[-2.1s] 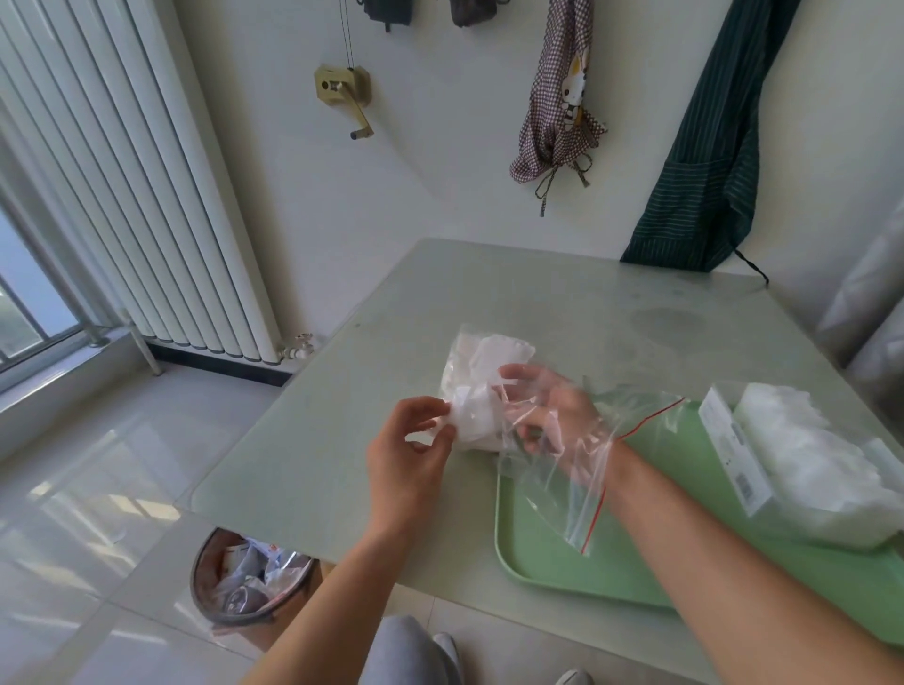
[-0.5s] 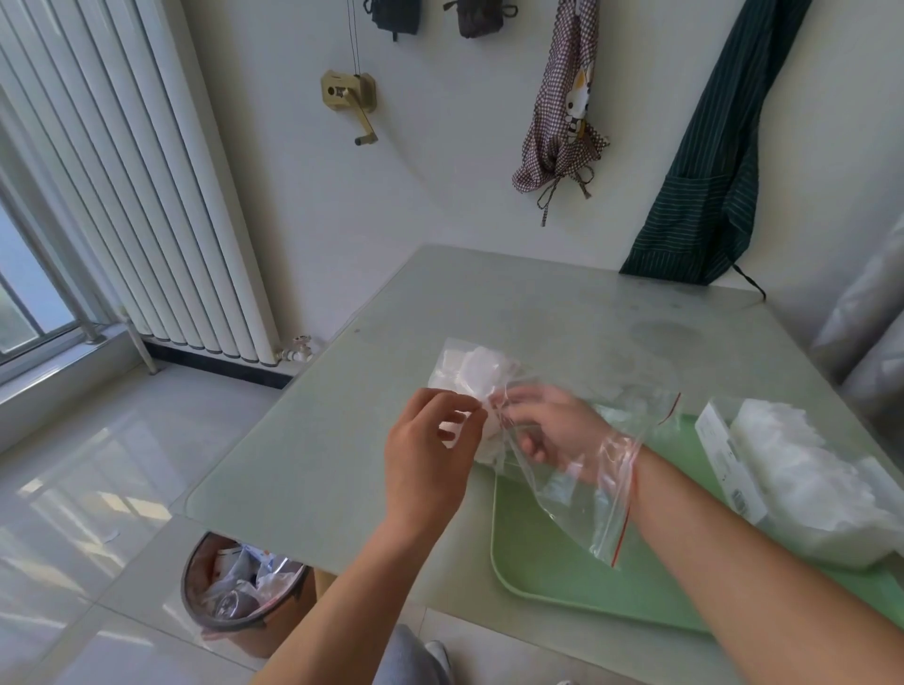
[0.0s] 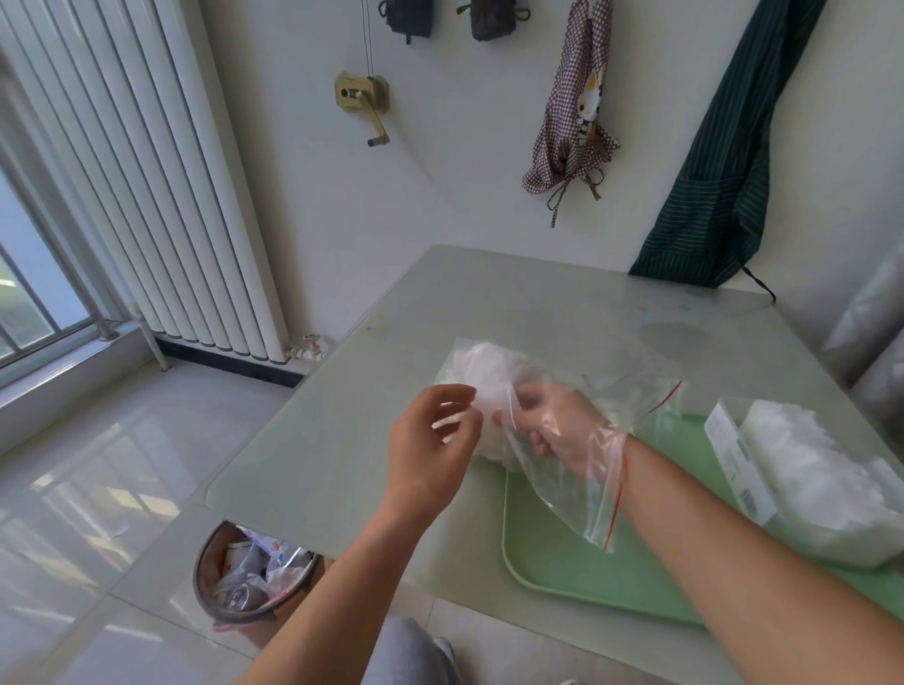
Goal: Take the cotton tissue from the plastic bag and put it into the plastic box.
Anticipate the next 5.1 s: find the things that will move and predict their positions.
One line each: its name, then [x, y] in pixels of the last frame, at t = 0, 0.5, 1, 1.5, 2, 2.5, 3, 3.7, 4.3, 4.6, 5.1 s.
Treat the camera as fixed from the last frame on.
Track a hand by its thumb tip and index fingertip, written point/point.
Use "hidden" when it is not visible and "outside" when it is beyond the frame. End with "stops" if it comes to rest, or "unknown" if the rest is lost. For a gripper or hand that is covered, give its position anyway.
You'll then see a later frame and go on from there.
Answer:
clear zip bag with red seal: [537, 428] [540, 424] [565, 427] [565, 427] [565, 427] [565, 427] [565, 427] [565, 427] [565, 427] [551, 423] [542, 445]
white cotton tissue bunch: [557, 402] [617, 412] [873, 424] outside [903, 483] [879, 474] [846, 508] hidden hidden hidden hidden
left hand: [470, 415]/[474, 400] [500, 400]/[488, 379] [812, 442]/[838, 440] [884, 536]/[834, 459] [856, 533]/[845, 404] [812, 484]/[793, 404] [837, 496]/[799, 406] [845, 452]/[801, 386] [626, 465]/[624, 394] [611, 445]/[607, 434] [461, 386]/[471, 363]
right hand: [496, 416]/[492, 405] [628, 427]/[651, 417] [895, 431]/[879, 428] outside outside/[882, 468] [886, 478]/[887, 480] [861, 521]/[869, 504] [896, 474]/[854, 473] [656, 473]/[633, 482] [622, 463]/[587, 453] [542, 415]/[532, 404]

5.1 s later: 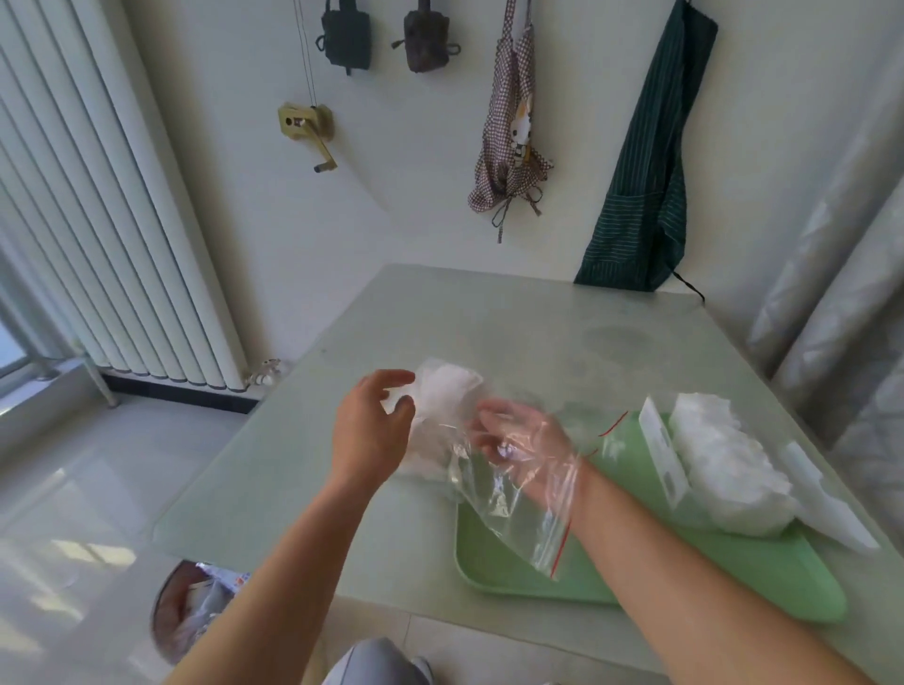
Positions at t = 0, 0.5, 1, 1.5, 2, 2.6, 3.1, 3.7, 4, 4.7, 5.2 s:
white cotton tissue bunch: hidden hidden [452, 390] [458, 399] [487, 414] [561, 480] [711, 423] [670, 396] [676, 395] [763, 406] [827, 433]
left hand: [407, 402]/[415, 379] [420, 427]/[432, 391] [416, 427]/[435, 392] [430, 417]/[439, 377] [434, 406]/[434, 389] [534, 414]/[557, 385] [737, 423]/[668, 379] [635, 401]/[623, 383] [672, 393]/[658, 389] [751, 390]/[719, 388] [793, 514]/[757, 409]
right hand: [485, 423]/[476, 413] [454, 395]/[463, 400] [461, 394]/[454, 383] [468, 391]/[469, 398] [494, 407]/[486, 410] [557, 475]/[558, 473] [713, 420]/[681, 403] [688, 388]/[688, 372] [678, 398]/[671, 376] [762, 404]/[743, 386] [843, 434]/[818, 415]

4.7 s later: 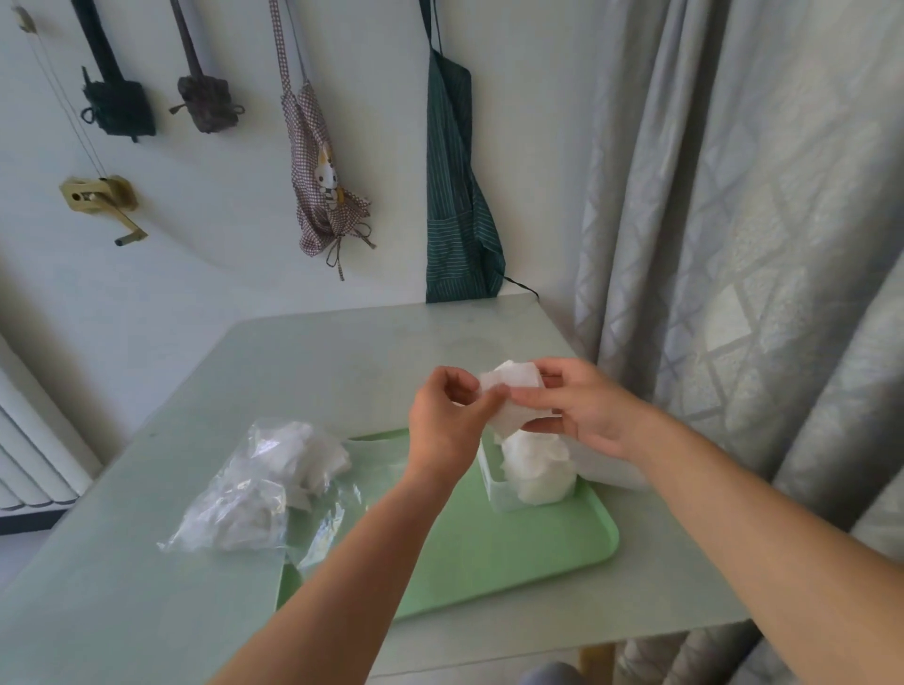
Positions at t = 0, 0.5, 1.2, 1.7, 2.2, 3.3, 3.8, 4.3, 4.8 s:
clear zip bag with red seal: [308, 497] [308, 497] [308, 497] [308, 497] [308, 497] [308, 497] [314, 494] [309, 481] [326, 506]
white cotton tissue bunch: [514, 395] [575, 403] [568, 434] [545, 432] [535, 458] hidden hidden hidden hidden
left hand: [500, 385]/[477, 389] [567, 478]/[538, 393] [543, 481]/[535, 378] [530, 442]/[524, 380] [534, 451]/[525, 384] [457, 459]/[458, 415] [396, 561]/[367, 511] [320, 473]/[317, 485] [236, 436]/[241, 443]
right hand: [509, 395]/[505, 380] [583, 401]/[568, 388] [573, 425]/[552, 421] [553, 436]/[546, 422] [546, 463]/[538, 454] [488, 441]/[472, 441] [416, 489]/[397, 513] [348, 462]/[335, 481] [298, 479]/[292, 459]

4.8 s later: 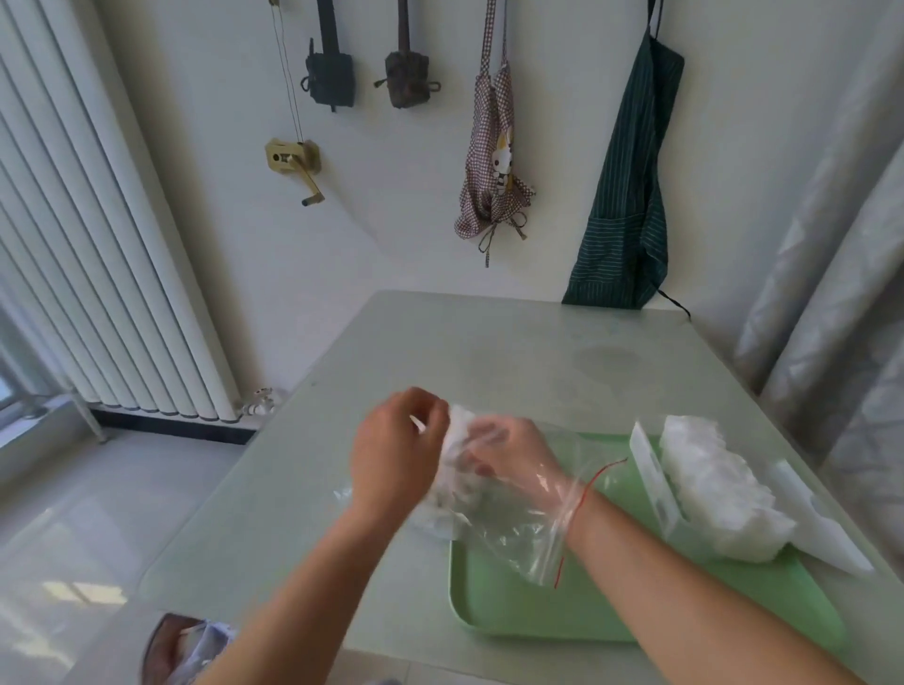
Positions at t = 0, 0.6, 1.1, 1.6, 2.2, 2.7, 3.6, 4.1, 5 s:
clear zip bag with red seal: [480, 491] [488, 496] [498, 498] [488, 489] [476, 489] stops
white cotton tissue bunch: hidden hidden [465, 456] [496, 489] [672, 506] [682, 406] [662, 411] [656, 418] [654, 426]
left hand: [438, 407]/[441, 415] [421, 447]/[426, 422] [419, 444]/[419, 423] [416, 449]/[413, 440] [552, 409]/[550, 388] [682, 420]/[654, 400] [656, 463]/[658, 456] [659, 462]/[661, 453] [661, 450]/[669, 436]
right hand: [472, 461]/[464, 439] [449, 440]/[460, 433] [471, 453]/[473, 458] [486, 472]/[489, 487] [653, 477]/[643, 469] [680, 404]/[669, 387] [684, 413]/[654, 421] [667, 440]/[659, 430] [663, 419]/[657, 416]

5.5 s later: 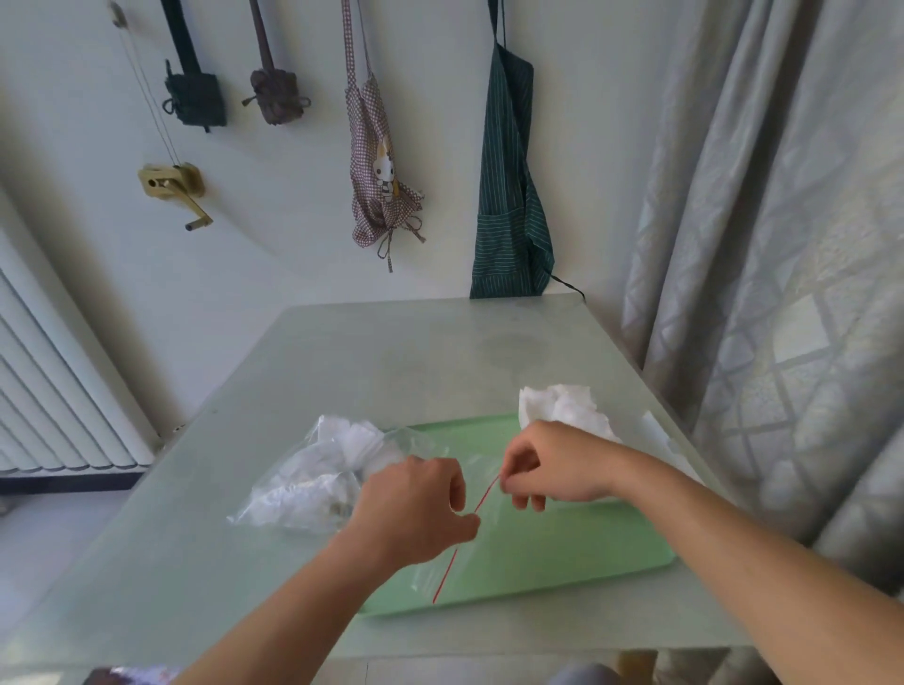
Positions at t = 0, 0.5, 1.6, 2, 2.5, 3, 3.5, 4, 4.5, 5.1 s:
clear zip bag with red seal: [374, 494] [363, 477] [395, 498] [398, 497] [394, 494] [391, 489] [376, 492] stops
white cotton tissue bunch: hidden hidden [338, 488] [370, 478] [389, 482] [452, 517] [530, 431] [561, 389] [543, 390] [535, 411]
left hand: [480, 513]/[456, 497] [438, 471]/[434, 477] [302, 522]/[283, 491] [304, 516]/[288, 489] [304, 514]/[286, 487] [294, 512]/[299, 470] [520, 429]/[497, 409] [515, 404]/[518, 399] [527, 431]/[544, 431] [525, 430]/[536, 432]
right hand: [509, 483]/[507, 491] [431, 500]/[408, 500] [341, 503]/[334, 476] [390, 484]/[373, 458] [391, 479]/[389, 482] [453, 511]/[447, 510] [532, 435]/[511, 417] [562, 378]/[558, 372] [547, 400]/[544, 388] [564, 409]/[542, 417]

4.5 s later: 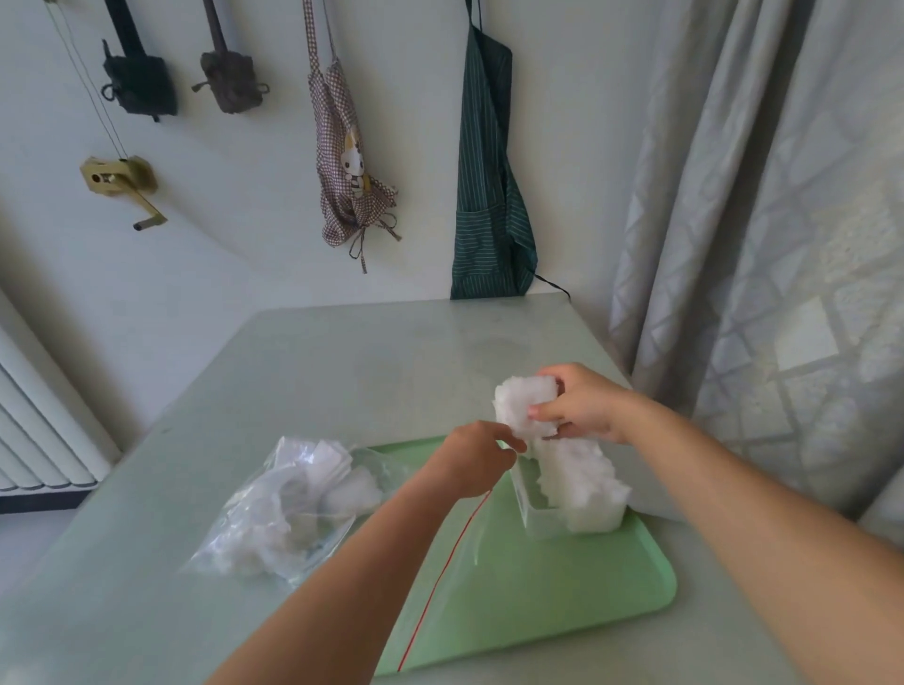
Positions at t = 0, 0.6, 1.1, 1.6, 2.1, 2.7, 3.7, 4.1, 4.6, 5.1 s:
clear zip bag with red seal: [339, 525] [339, 525] [339, 525] [339, 525] [339, 525] [331, 515] [359, 536] [362, 531] [360, 532] [356, 543]
white cotton tissue bunch: [525, 405] [516, 427] [517, 422] [513, 419] [518, 431] hidden hidden hidden hidden hidden
white cotton tissue bunch: hidden hidden hidden hidden hidden hidden [301, 515] [345, 497] [372, 528] [529, 521]
left hand: [508, 452]/[527, 450] [506, 450]/[518, 452] [507, 451]/[520, 454] [505, 452]/[520, 454] [494, 448]/[507, 443] [417, 549]/[408, 555] [252, 552]/[247, 545] [240, 552]/[236, 555] [244, 551]/[239, 553] [321, 498]/[329, 452]
right hand: [530, 416]/[526, 403] [548, 425]/[524, 435] [540, 429]/[530, 432] [541, 444]/[521, 449] [541, 425]/[518, 437] [425, 553]/[406, 569] [283, 543]/[300, 503] [350, 488]/[344, 499] [364, 529]/[366, 521] [520, 507]/[513, 501]

